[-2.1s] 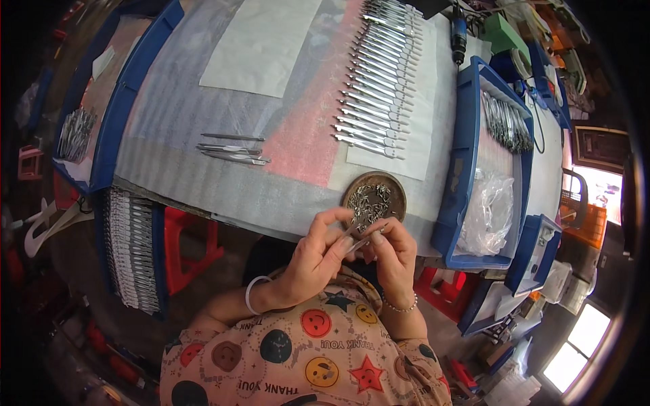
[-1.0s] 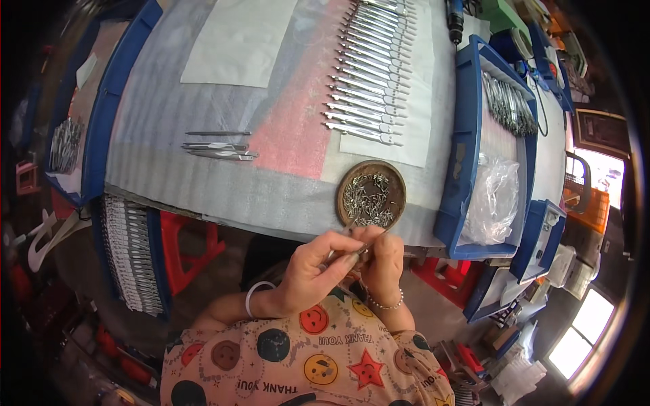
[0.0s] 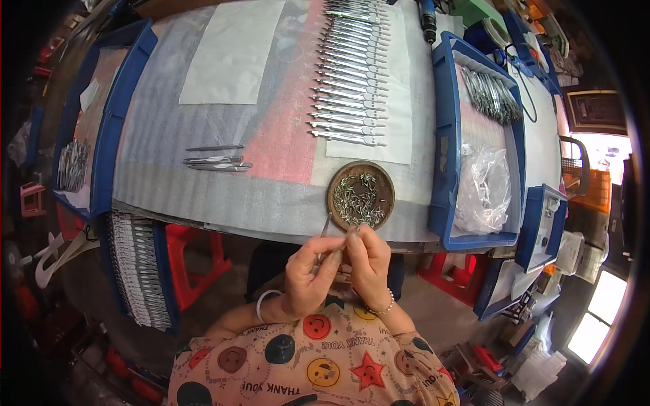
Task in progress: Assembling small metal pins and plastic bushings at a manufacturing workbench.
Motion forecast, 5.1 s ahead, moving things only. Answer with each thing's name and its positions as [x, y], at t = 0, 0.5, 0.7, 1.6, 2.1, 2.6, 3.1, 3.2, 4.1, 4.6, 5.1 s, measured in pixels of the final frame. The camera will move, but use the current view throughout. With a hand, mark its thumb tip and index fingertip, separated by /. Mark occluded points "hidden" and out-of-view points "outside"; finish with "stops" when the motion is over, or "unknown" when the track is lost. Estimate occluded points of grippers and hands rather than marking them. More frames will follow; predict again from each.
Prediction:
metal drafting compass with white head: [335, 242] [333, 242] [336, 240] [330, 242] [336, 250] [320, 241] [317, 248] [309, 235] [326, 282] [327, 294] [334, 279]
left hand: [336, 253]/[339, 240] [335, 253]/[337, 239] [336, 252]/[338, 238] [330, 256]/[332, 242] [335, 264]/[336, 250] [330, 256]/[321, 220] [314, 233]/[339, 218] [298, 228]/[323, 211] [326, 284]/[341, 278] [340, 267]/[354, 289] [336, 259]/[352, 270]
right hand: [342, 240]/[345, 244] [341, 243]/[346, 239] [342, 241]/[349, 236] [338, 244]/[345, 240] [344, 248]/[351, 247] [359, 236]/[344, 245] [343, 268]/[346, 257] [331, 269]/[341, 253] [348, 269]/[340, 249] [371, 209]/[362, 222] [355, 229]/[351, 221]

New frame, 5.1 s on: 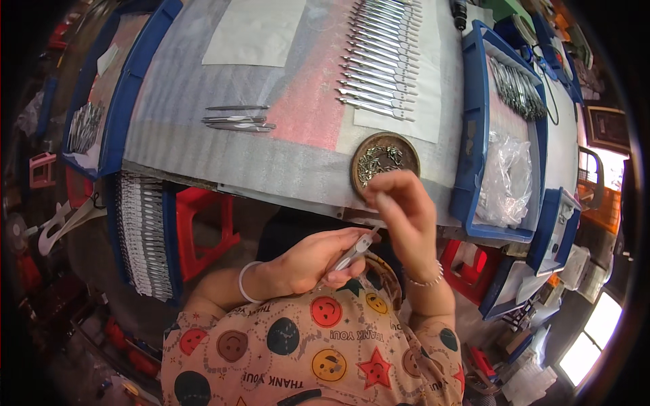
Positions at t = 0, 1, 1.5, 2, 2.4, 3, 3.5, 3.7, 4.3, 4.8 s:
metal drafting compass with white head: [350, 255] [426, 82] [385, 1] outside outside hidden hidden hidden hidden hidden
slim metal compass leg: [238, 108] [238, 108] [238, 108] [238, 108] [238, 108] [238, 108] [256, 107] [253, 87] [352, 235] [349, 253]
left hand: [354, 232]/[370, 246] [298, 180]/[328, 172] [305, 194]/[308, 177] [298, 191]/[302, 176] [300, 191]/[303, 176] [284, 186]/[290, 174] [252, 107]/[250, 100] [250, 97]/[247, 91] [336, 238]/[335, 228] [347, 257]/[346, 254]
right hand: [380, 199]/[376, 190] [447, 99]/[445, 91] [407, 13]/[406, 12] [407, 12]/[405, 7] [401, 11]/[404, 9] [419, 15]/[420, 11] [370, 268]/[368, 253] [352, 273]/[350, 261] [364, 230]/[363, 222] [353, 234]/[353, 231]

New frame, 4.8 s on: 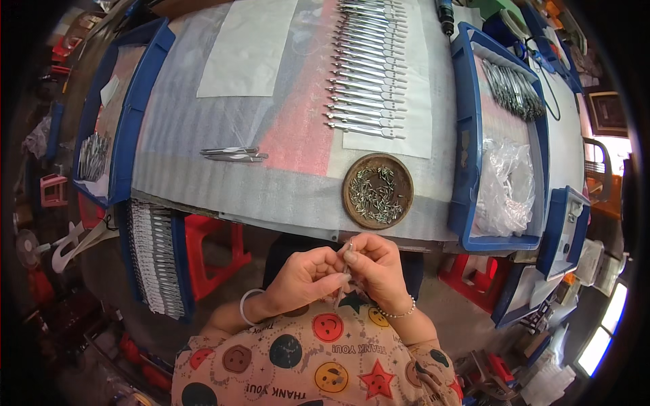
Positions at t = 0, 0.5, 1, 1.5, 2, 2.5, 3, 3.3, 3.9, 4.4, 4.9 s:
slim metal compass leg: [344, 274] [339, 278] [342, 276] [344, 276] [345, 276] [344, 277] [344, 278] [347, 276] [343, 259] [331, 261] [331, 248]
left hand: [342, 277]/[342, 274] [342, 277]/[342, 274] [343, 273]/[342, 271] [345, 273]/[345, 271] [345, 276]/[347, 271] [344, 275]/[347, 271] [345, 275]/[346, 271] [348, 274]/[347, 270] [318, 243]/[330, 240] [320, 249]/[337, 247] [327, 242]/[347, 237]
right hand: [347, 256]/[347, 252] [343, 255]/[343, 254] [343, 252]/[343, 252] [346, 251]/[345, 252] [346, 252]/[345, 251] [346, 252]/[345, 253] [345, 252]/[344, 252] [348, 249]/[346, 249] [393, 297]/[384, 276] [495, 77]/[495, 75] [484, 71]/[486, 72]

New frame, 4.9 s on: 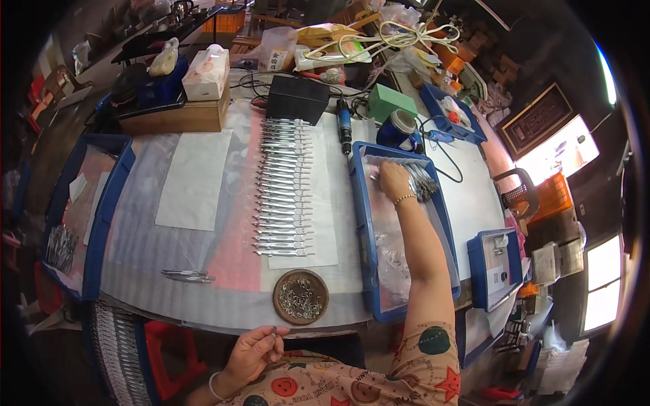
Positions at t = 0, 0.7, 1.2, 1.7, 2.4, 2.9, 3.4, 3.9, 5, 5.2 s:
slim metal compass leg: [272, 341] [275, 348] [285, 335] [285, 341] [292, 344] [292, 354] [291, 351] [293, 350] [320, 353] [331, 350]
slim metal compass leg: hidden [379, 174] [339, 298] [294, 336] [298, 340] [296, 353] [294, 351] [296, 350] [322, 354] [332, 351]
left hand: [269, 337]/[283, 332] [274, 344]/[288, 337] [282, 338]/[289, 331] [285, 345]/[285, 339] [288, 351]/[289, 346] [298, 344]/[296, 345] [295, 335]/[296, 337] [295, 332]/[296, 333] [322, 339]/[324, 345] [334, 334]/[337, 339]
right hand: [381, 173]/[383, 174] [383, 174]/[384, 171] [345, 294]/[335, 285] [291, 342]/[291, 332] [292, 346]/[295, 339] [297, 331]/[302, 334] [292, 318]/[299, 324] [293, 317]/[301, 322] [331, 325]/[334, 331] [345, 319]/[348, 328]

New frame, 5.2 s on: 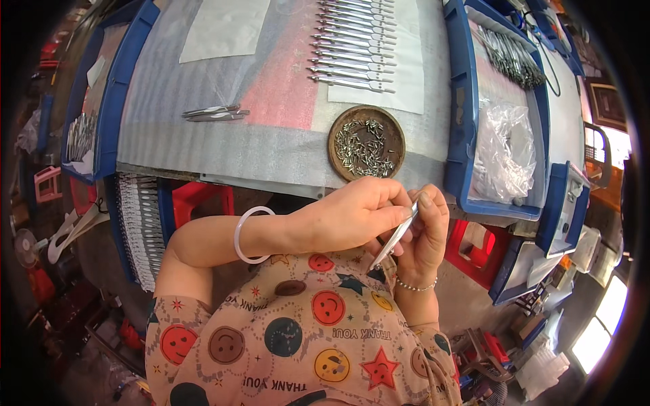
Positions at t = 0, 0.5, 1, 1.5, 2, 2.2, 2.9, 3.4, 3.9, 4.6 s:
slim metal compass leg: [394, 236] [381, 237] [371, 252] [371, 253] [368, 246] [369, 241] [361, 246] [356, 250] [357, 253] [352, 234]
slim metal compass leg: [396, 239] [384, 239] [374, 256] [373, 256] [370, 249] [371, 243] [363, 248] [358, 252] [359, 255] [354, 236]
white plastic compass head: hidden hidden hidden hidden [516, 152] [462, 219] [397, 215] [383, 223] [379, 233] [366, 216]
left hand: [408, 212]/[407, 221] [399, 196]/[406, 218] [386, 230]/[395, 252] [383, 232]/[392, 254] [375, 222]/[389, 247] [373, 217]/[389, 244] [368, 221]/[381, 245] [364, 221]/[382, 246] [366, 220]/[381, 246] [353, 204]/[371, 226]
right hand: [425, 195]/[425, 209] [415, 203]/[414, 214] [514, 170]/[517, 163] [498, 153]/[501, 146] [517, 164]/[519, 153] [463, 223]/[468, 206] [400, 224]/[395, 208] [390, 228]/[384, 213] [425, 162]/[413, 178] [384, 135]/[372, 149]

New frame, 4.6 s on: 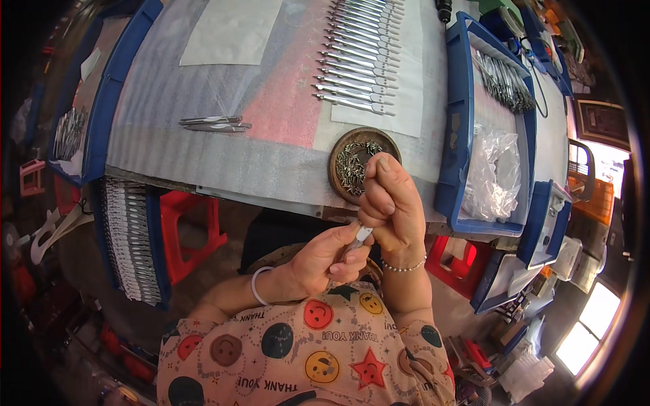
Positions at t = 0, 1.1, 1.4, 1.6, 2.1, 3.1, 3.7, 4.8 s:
small metal screw: hidden hidden hidden [380, 167] [389, 163] [376, 202] hidden hidden
left hand: [351, 222]/[368, 243] [344, 223]/[360, 244] [344, 224]/[361, 243] [345, 225]/[362, 243] [348, 222]/[364, 241] [346, 219]/[363, 238] [348, 223]/[360, 242] [354, 246]/[370, 249]
right hand: [388, 159]/[377, 172] [363, 177]/[365, 159] [366, 173]/[370, 166] [383, 171]/[389, 168] [396, 171]/[398, 162] [386, 212]/[386, 200] [362, 248]/[369, 241] [358, 255]/[356, 243]

